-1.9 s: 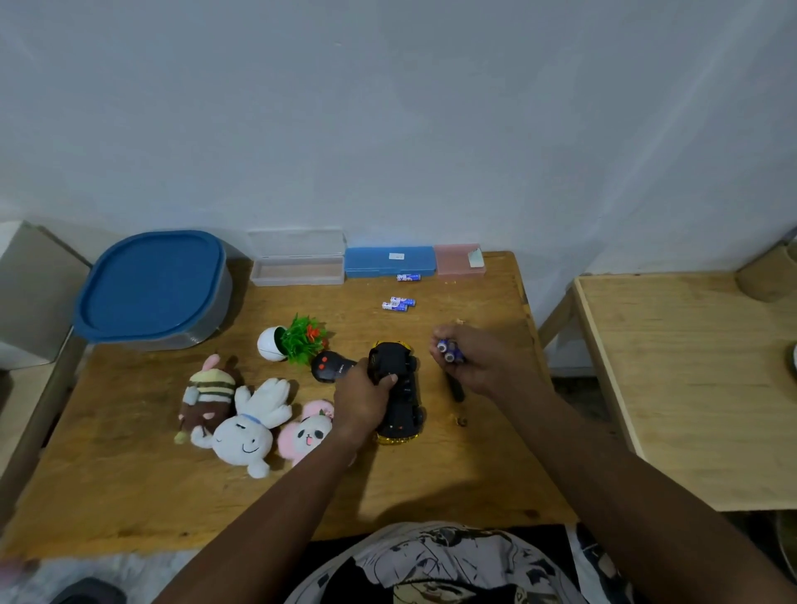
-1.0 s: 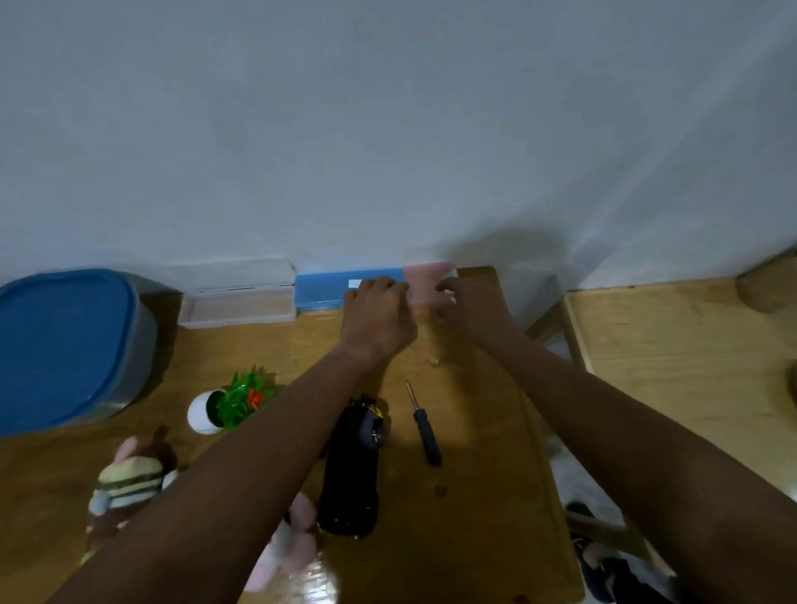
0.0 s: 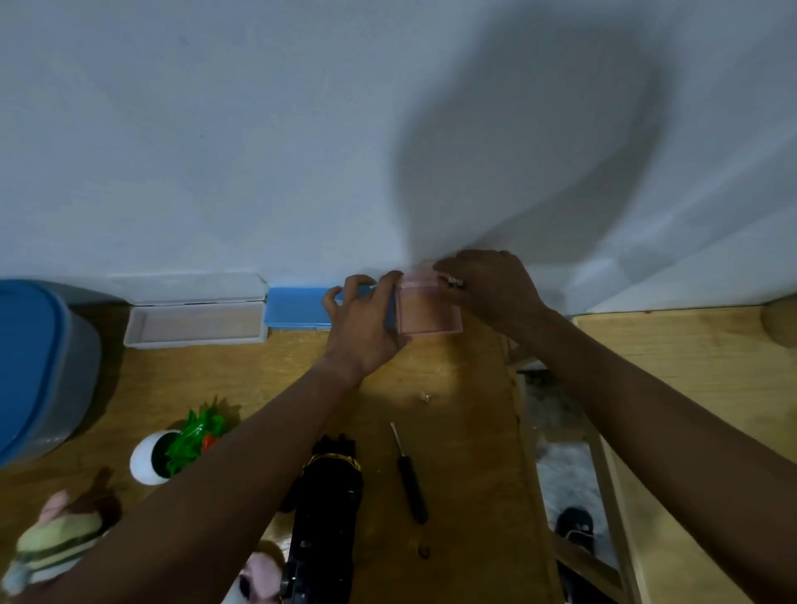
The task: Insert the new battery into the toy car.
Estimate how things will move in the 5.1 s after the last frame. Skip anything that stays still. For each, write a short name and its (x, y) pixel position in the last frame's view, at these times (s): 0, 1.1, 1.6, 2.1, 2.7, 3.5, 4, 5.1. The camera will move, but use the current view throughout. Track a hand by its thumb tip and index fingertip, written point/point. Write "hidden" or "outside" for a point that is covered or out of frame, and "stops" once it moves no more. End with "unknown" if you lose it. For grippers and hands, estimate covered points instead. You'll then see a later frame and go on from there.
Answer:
black and yellow toy car: (324, 529) (324, 529) (324, 529) (324, 529) (327, 517) (305, 535) (256, 444) (275, 451)
bunch of blue and white batteries: (453, 283) (413, 312) stops
blue and white AA battery: (336, 370) (336, 370) (336, 370) (336, 370) (336, 370) (336, 370) (334, 370) (282, 412)
left hand: (412, 337)/(396, 274) (415, 339)/(409, 284) (416, 336)/(399, 289) (383, 321)/(376, 287) (332, 440)/(316, 412) (291, 507)/(300, 481) (222, 415)/(271, 408) (237, 428)/(291, 415)
right hand: (443, 279)/(441, 268) (441, 306)/(446, 285) (433, 336)/(429, 313) (431, 321)/(423, 303) (345, 392)/(346, 391) (336, 452)/(336, 458) (325, 386)/(328, 379) (282, 448)/(285, 435)

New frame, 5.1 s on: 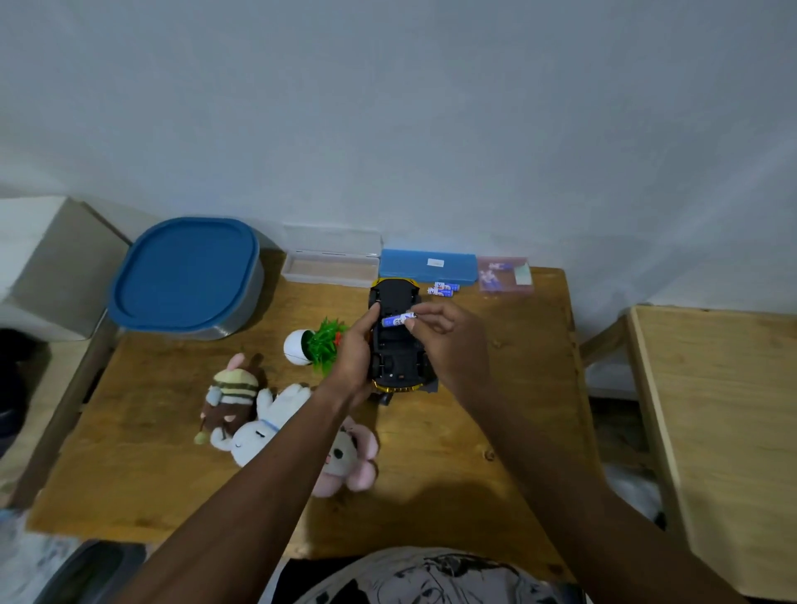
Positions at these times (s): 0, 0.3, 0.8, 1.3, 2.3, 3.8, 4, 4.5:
black and yellow toy car: (397, 335) (404, 334) (400, 329) (391, 324) (387, 326) (406, 330) (406, 329) (397, 306)
blue and white AA battery: (397, 320) (402, 319) (397, 318) (389, 316) (387, 319) (408, 316) (407, 316) (396, 301)
blue and white AA battery: (440, 293) (440, 293) (440, 293) (435, 285) (429, 299) (409, 329) (412, 325) (397, 301)
left hand: (379, 307)/(412, 311) (384, 305)/(417, 310) (382, 301)/(417, 307) (380, 299)/(407, 308) (369, 302)/(400, 306) (391, 309)/(400, 301) (389, 309)/(399, 301) (377, 286)/(390, 285)
right hand: (410, 321)/(413, 312) (418, 322)/(423, 308) (416, 317)/(417, 310) (438, 289)/(435, 283) (438, 293)/(437, 291) (399, 330)/(405, 329) (401, 327)/(432, 328) (434, 289)/(445, 287)

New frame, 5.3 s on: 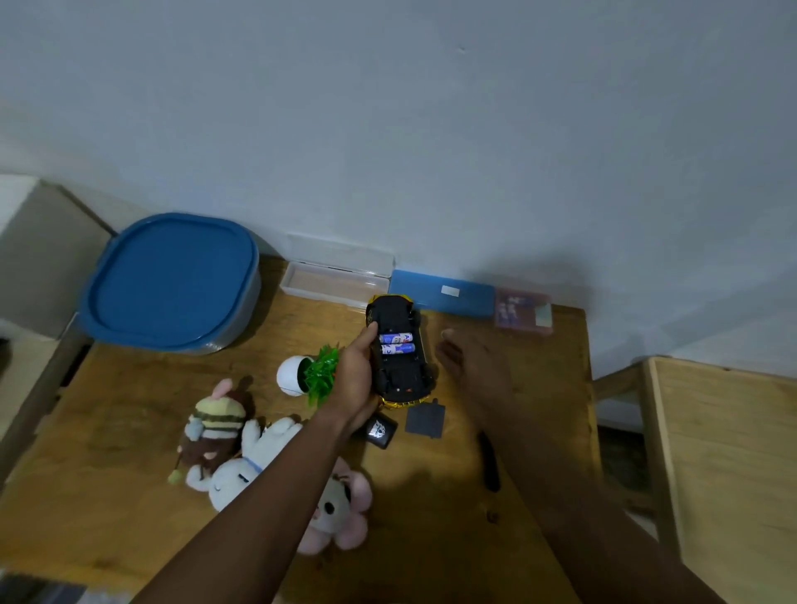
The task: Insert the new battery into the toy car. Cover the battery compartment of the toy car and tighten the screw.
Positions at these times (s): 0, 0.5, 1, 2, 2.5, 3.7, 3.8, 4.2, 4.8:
black and yellow toy car: (398, 349) (415, 374) (416, 384) (415, 376) (385, 396) (418, 409) (420, 410) (423, 411) (429, 412)
blue and white AA battery: (396, 338) (413, 359) (413, 367) (415, 360) (384, 382) (410, 395) (410, 395) hidden hidden
blue and white AA battery: (397, 349) (409, 372) (412, 379) (415, 374) (385, 393) (407, 406) (407, 406) hidden hidden
blue and white AA battery: (448, 346) (439, 376) (428, 394) (416, 393) (385, 401) (408, 417) (403, 415) hidden hidden
black battery cover: (425, 418) (425, 418) (425, 418) (425, 418) (427, 413) (435, 402) (434, 403) (424, 399) (428, 397)
left hand: (375, 328)/(407, 327) (390, 344)/(429, 348) (385, 355)/(430, 357) (388, 347)/(429, 351) (372, 367)/(400, 375) (406, 383)/(428, 380) (408, 383)/(431, 379) (410, 383)/(432, 378) (414, 381)/(438, 373)
right hand: (446, 336)/(443, 333) (457, 372)/(448, 367) (454, 398)/(454, 388) (443, 410)/(444, 397) (434, 428)/(440, 398) (465, 411)/(457, 403) (461, 411)/(451, 403) (451, 406)/(440, 394) (450, 403)/(437, 387)

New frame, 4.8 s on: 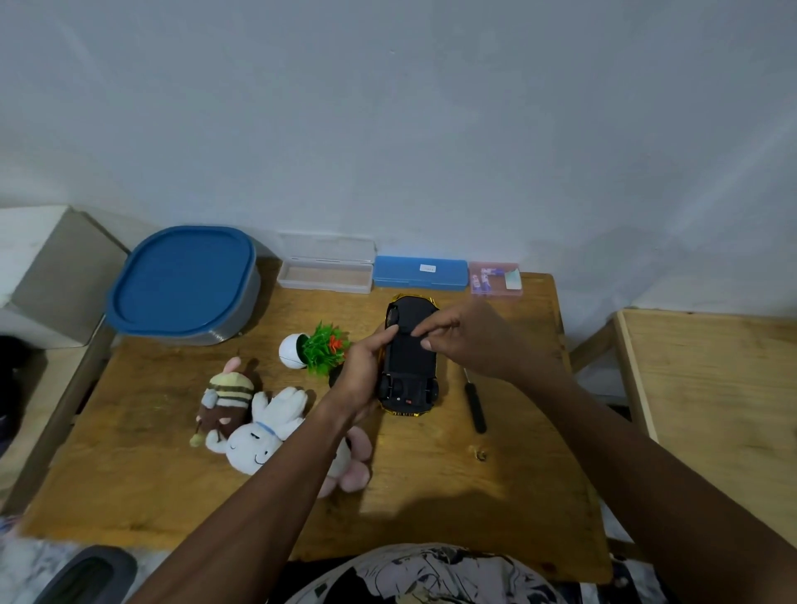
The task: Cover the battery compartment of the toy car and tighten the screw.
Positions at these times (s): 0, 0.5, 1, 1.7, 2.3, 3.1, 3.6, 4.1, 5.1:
black and yellow toy car: (408, 355) (409, 369) (412, 384) (372, 353) (388, 367) (409, 371) stops
black battery cover: (411, 352) (409, 369) (411, 383) (372, 352) (389, 366) (409, 370) stops
left hand: (391, 328)/(414, 323) (406, 347)/(418, 338) (410, 361)/(418, 355) (365, 337)/(383, 337) (382, 349)/(393, 353) (396, 349)/(419, 354) (400, 346)/(420, 348) (399, 348)/(416, 351) (398, 349)/(416, 342)
right hand: (423, 340)/(411, 329) (417, 355)/(436, 325) (422, 368)/(437, 356) (464, 351)/(462, 342) (452, 391)/(449, 394) (421, 346)/(421, 343) stops

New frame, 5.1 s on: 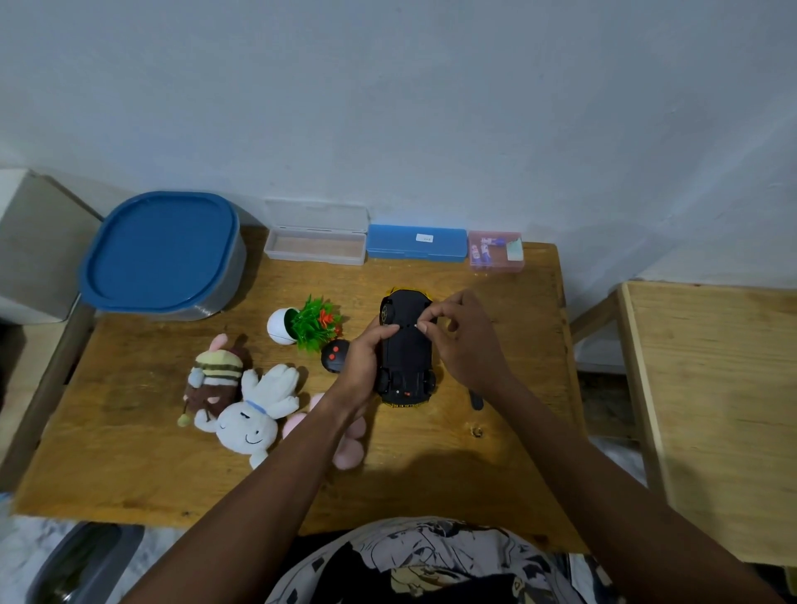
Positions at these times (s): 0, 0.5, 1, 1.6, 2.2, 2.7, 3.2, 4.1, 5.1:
black-handled screwdriver: (476, 397) (476, 397) (476, 397) (476, 397) (476, 397) (468, 373) (443, 344) (435, 343) (435, 338)
left hand: (392, 327)/(411, 319) (391, 327)/(409, 322) (393, 328)/(411, 323) (395, 328)/(417, 327) (396, 335)/(421, 338) (397, 331)/(419, 334) (383, 330)/(406, 332) (382, 326)/(401, 325) (393, 322)/(394, 302)
right hand: (420, 322)/(420, 321) (415, 317)/(420, 319) (418, 320)/(420, 319) (420, 320)/(422, 320) (457, 327)/(457, 322) (462, 363)/(464, 356) (435, 333)/(432, 327) (428, 334)/(424, 332) (432, 322)/(427, 336)

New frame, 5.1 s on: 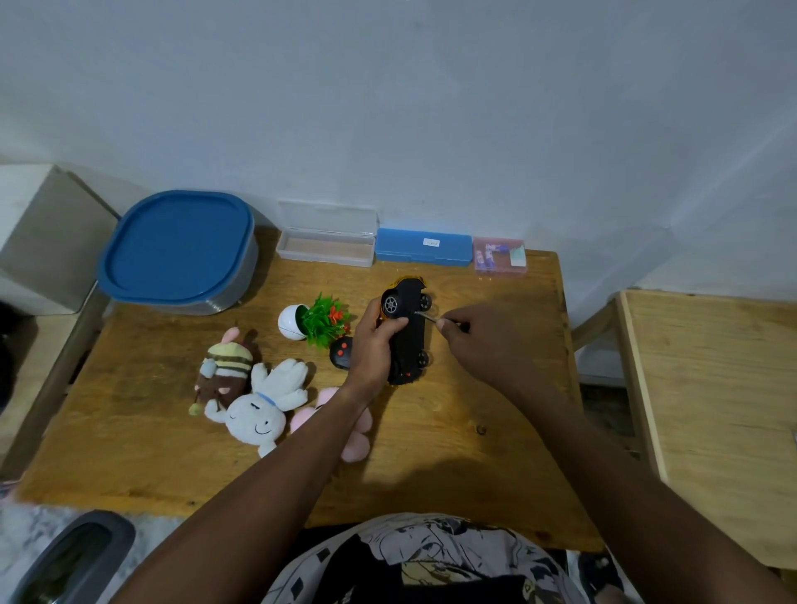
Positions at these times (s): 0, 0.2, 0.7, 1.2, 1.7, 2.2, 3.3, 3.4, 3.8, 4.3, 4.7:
right hand: (441, 317)/(436, 331) (439, 316)/(434, 322) (443, 313)/(436, 317) (446, 314)/(437, 313) (449, 321)/(438, 310) (446, 310)/(438, 308) (442, 311)/(443, 322) (442, 313)/(442, 327) (447, 312)/(443, 313) (443, 318)/(438, 315) (450, 323)/(447, 314)

